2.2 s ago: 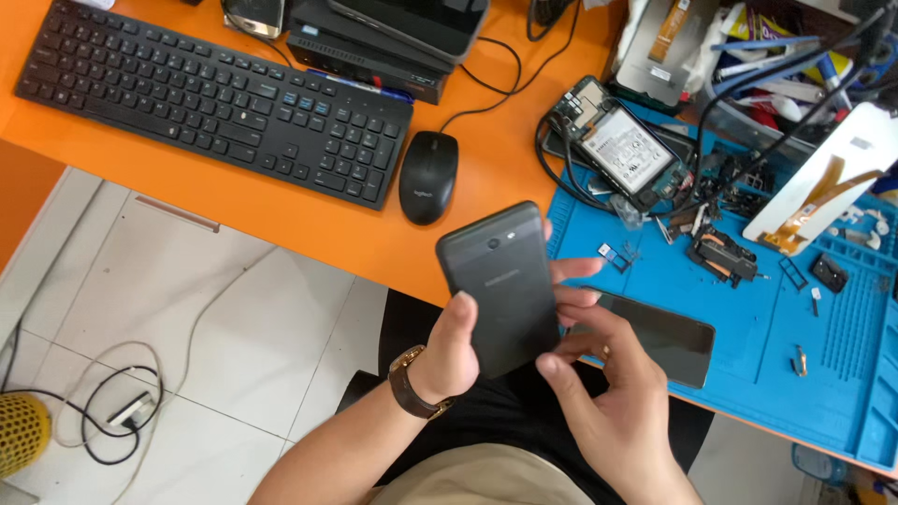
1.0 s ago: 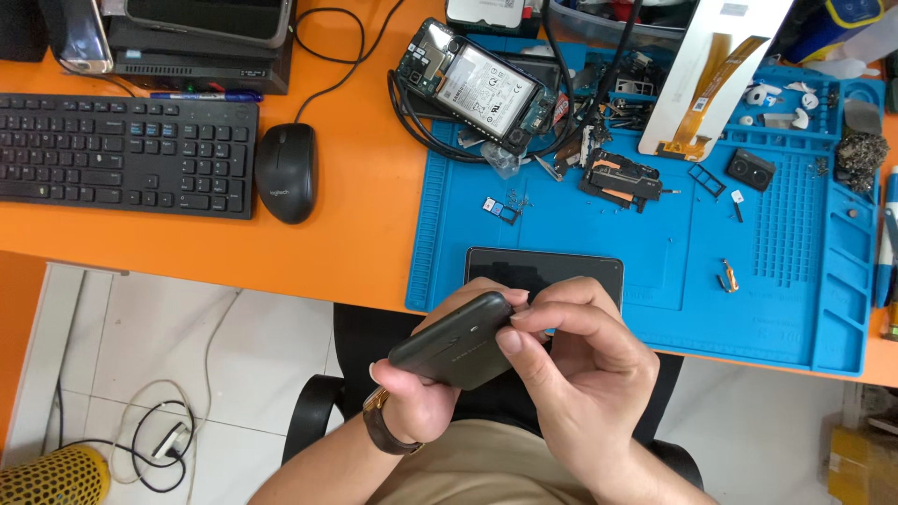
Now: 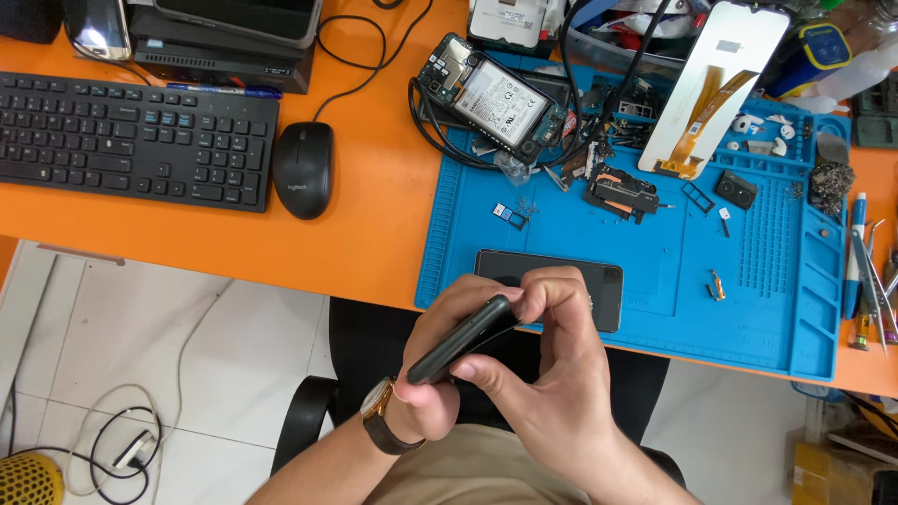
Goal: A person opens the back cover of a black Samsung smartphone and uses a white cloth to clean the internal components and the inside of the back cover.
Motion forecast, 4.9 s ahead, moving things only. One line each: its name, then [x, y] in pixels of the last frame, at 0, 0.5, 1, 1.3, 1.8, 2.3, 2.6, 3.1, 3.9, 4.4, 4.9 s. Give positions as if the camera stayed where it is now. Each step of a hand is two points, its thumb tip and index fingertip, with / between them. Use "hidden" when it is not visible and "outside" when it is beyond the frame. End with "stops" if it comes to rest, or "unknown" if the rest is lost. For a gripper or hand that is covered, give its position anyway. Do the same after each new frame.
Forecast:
black Samsung smartphone: [460, 341] [451, 323] [389, 283] [395, 292] [395, 284] [430, 279] [402, 276] [311, 274] [248, 276] [267, 275] [232, 269]
black phone back cover: [474, 348] [471, 340] [451, 412] [499, 424] [568, 441] [581, 438] [581, 410] [476, 314] [374, 229] stops
left hand: [396, 400]/[512, 308] [386, 373]/[502, 296] [286, 315]/[428, 220] [285, 273]/[442, 211] [297, 262]/[430, 207] [359, 227]/[460, 213] [331, 227]/[432, 210] [228, 237]/[331, 200] [156, 241]/[278, 204] [194, 240]/[297, 209] [155, 245]/[275, 198]
right hand: [462, 362]/[523, 323] [462, 351]/[512, 319] [454, 444]/[468, 413] [615, 455]/[582, 439] [608, 474]/[584, 437] [574, 444]/[626, 498] [616, 428]/[574, 421] [514, 332]/[477, 320] [498, 35]/[478, 23] outside [485, 8]/outside

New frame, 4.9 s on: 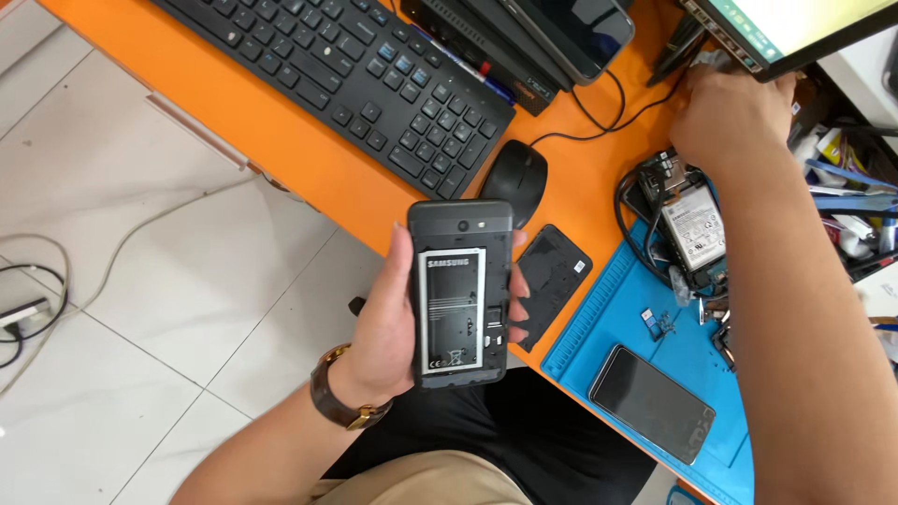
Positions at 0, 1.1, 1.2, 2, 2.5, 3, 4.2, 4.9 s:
black Samsung smartphone: [460, 293] [591, 420] [610, 444] outside [671, 500] outside [652, 495] [702, 472]
white cloth: hidden [703, 480] [675, 486] outside outside [699, 478] [692, 501] outside
left hand: [400, 233]/[527, 242] [557, 354]/[652, 385] [583, 376]/[669, 414] [624, 431]/[693, 482] [609, 412]/[712, 489] [608, 436]/[673, 494] [650, 425]/[706, 467] [675, 416]/[755, 428]
right hand: [702, 132]/[689, 94] [741, 476]/[718, 454] [689, 500]/[738, 475] outside outside [702, 480]/[717, 495] outside outside

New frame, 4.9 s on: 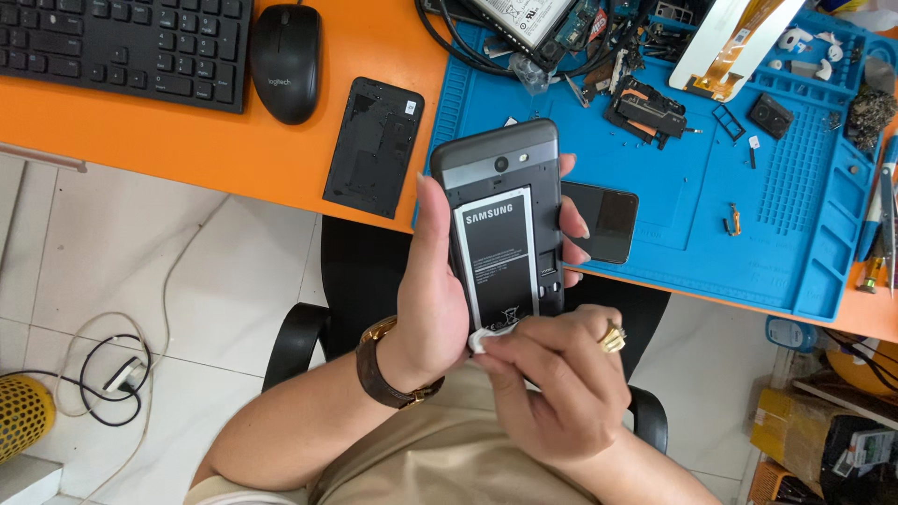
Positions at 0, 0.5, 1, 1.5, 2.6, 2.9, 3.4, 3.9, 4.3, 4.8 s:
black Samsung smartphone: [502, 238] [479, 307] [340, 253] [333, 236] [288, 238] [281, 235] [298, 233] [322, 230] [337, 219] [337, 223]
black phone back cover: [373, 147] [373, 147] [373, 147] [368, 151] [365, 153] [376, 129] [383, 113] [372, 117] [378, 120] [377, 125]
white cloth: [481, 339] [515, 306] [412, 125] [371, 107] [355, 167] [343, 188] [354, 179] [385, 161] [407, 166] [425, 122]
left hand: [419, 187]/[570, 170] [429, 259]/[539, 258] [292, 297]/[383, 231] [295, 262]/[375, 215] [220, 266]/[346, 227] [190, 227]/[340, 178] [215, 222]/[349, 183] [267, 236]/[374, 219] [293, 234]/[381, 220] [298, 237]/[382, 220]
right hand: [485, 355]/[494, 347] [524, 313]/[527, 315] [410, 120]/[412, 116] [362, 118]/[371, 117] [351, 168]/[357, 171] [352, 195]/[355, 204] [358, 185]/[361, 189] [390, 155]/[389, 163] [402, 152]/[407, 155] [426, 105]/[426, 103]

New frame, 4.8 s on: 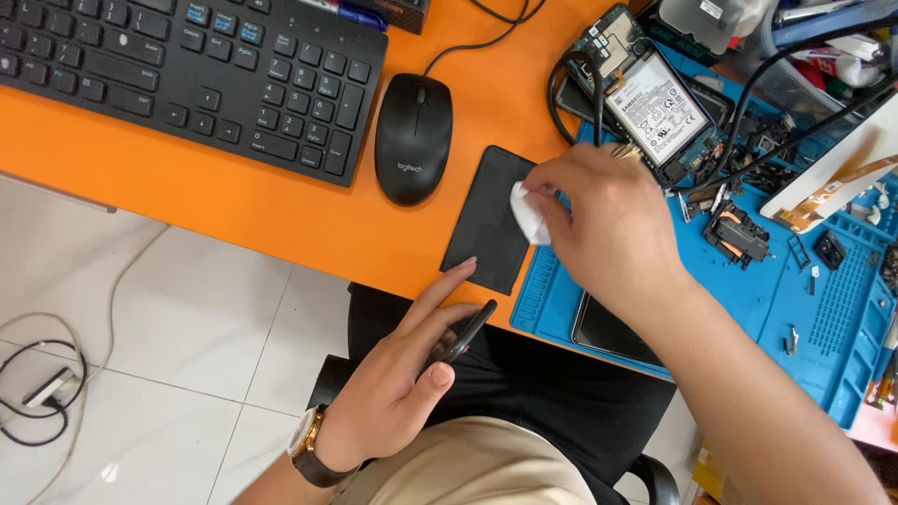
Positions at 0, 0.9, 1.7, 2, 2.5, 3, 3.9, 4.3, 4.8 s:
black Samsung smartphone: [460, 337] [470, 336] [475, 332] [452, 362] [416, 366] [339, 363] [547, 444] [577, 423] [587, 406]
black phone back cover: [492, 219] [468, 236] [458, 231] [463, 233] [464, 233] [456, 226] [529, 405] [554, 419] [559, 392]
white cloth: [529, 213] [493, 195] [476, 214] [471, 236] [477, 287] [529, 322] [653, 407] [688, 462] [614, 504]
left hand: [447, 373]/[487, 321] [460, 367]/[493, 319] [455, 364]/[495, 313] [424, 361]/[481, 291] [351, 335]/[461, 322] [190, 387]/[383, 266] [504, 364]/[599, 451] [610, 436]/[629, 397] [641, 464]/[666, 325]
right hand: [534, 198]/[532, 194] [493, 171]/[493, 177] [474, 195]/[482, 200] [473, 226]/[480, 237] [477, 269]/[483, 280] [453, 320]/[473, 293] [590, 435]/[608, 388] [621, 444]/[668, 434] outside/[601, 424]

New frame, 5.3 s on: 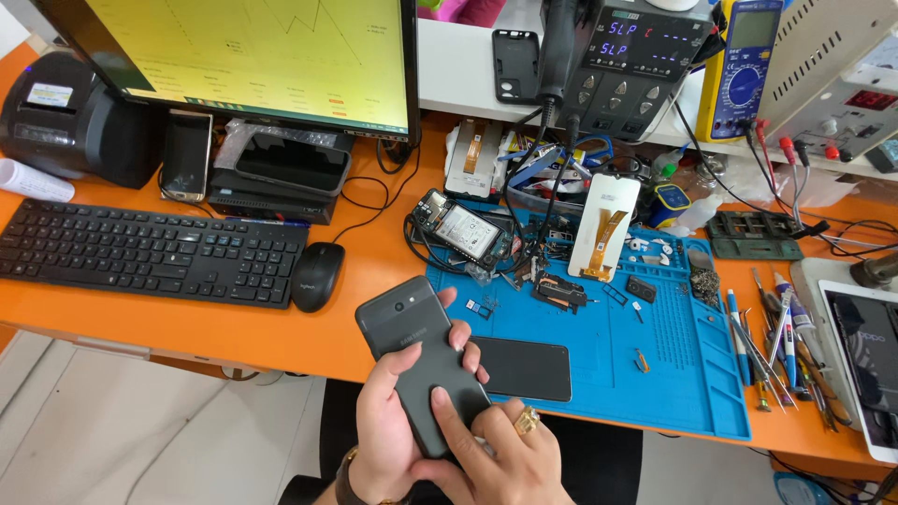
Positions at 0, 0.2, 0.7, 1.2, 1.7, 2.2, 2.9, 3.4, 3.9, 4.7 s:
black Samsung smartphone: [424, 368] [415, 364] [397, 357] [455, 353] [448, 357] [459, 380] [480, 431] [486, 452] [478, 452] [490, 441]
black phone back cover: [432, 384] [423, 380] [409, 370] hidden hidden hidden hidden hidden hidden hidden
white cloth: hidden hidden hidden [528, 401] [549, 419] [559, 441] [585, 480] hidden hidden hidden
left hand: [417, 349]/[453, 302] [388, 324]/[439, 297] [357, 329]/[397, 295] [396, 358]/[415, 361] [382, 352]/[417, 332] [391, 371]/[424, 360] [459, 434]/[472, 412] [475, 447]/[487, 430] [492, 474]/[508, 441] [457, 443]/[467, 415]
right hand: [418, 474]/[437, 403] [432, 426]/[415, 405] [430, 419]/[413, 395] [552, 362]/[524, 359] [512, 398]/[503, 371] [523, 418]/[513, 390] [528, 455]/[510, 428] [530, 471]/[512, 450] [527, 485]/[512, 450] [548, 465]/[536, 431]

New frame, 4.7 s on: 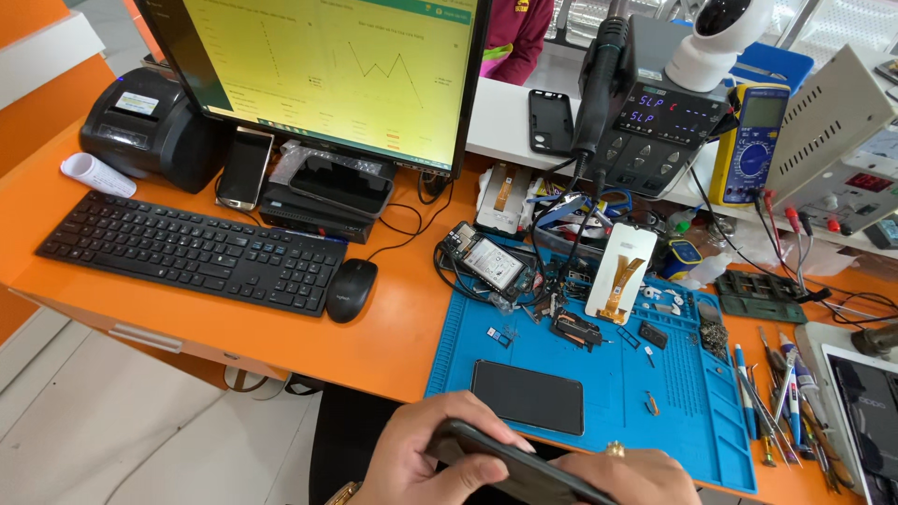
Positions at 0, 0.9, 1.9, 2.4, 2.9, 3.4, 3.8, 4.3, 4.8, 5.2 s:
black Samsung smartphone: [512, 467] [516, 439] [531, 482] [479, 428] [448, 430] [477, 435] [434, 370] [475, 421] [502, 496] [472, 430]
white cloth: hidden [611, 494] [565, 495] [543, 495] [508, 483] [562, 465] outside [470, 494] [516, 418] [449, 467]
left hand: [497, 456]/[503, 433] [503, 443]/[512, 435] [523, 488]/[532, 471] [448, 392]/[485, 388] [471, 396]/[474, 422] [448, 384]/[480, 384] [426, 388]/[472, 348] [409, 412]/[522, 410] [452, 474]/[549, 436] [389, 424]/[503, 390]
right hand: [560, 502]/[549, 467] [558, 459]/[558, 445] [556, 470]/[539, 460] [492, 459]/[530, 496] [462, 457]/[468, 482] [537, 413]/[547, 453] [479, 449]/outside [470, 501]/[457, 501] [509, 416]/[516, 416] [453, 464]/[446, 473]

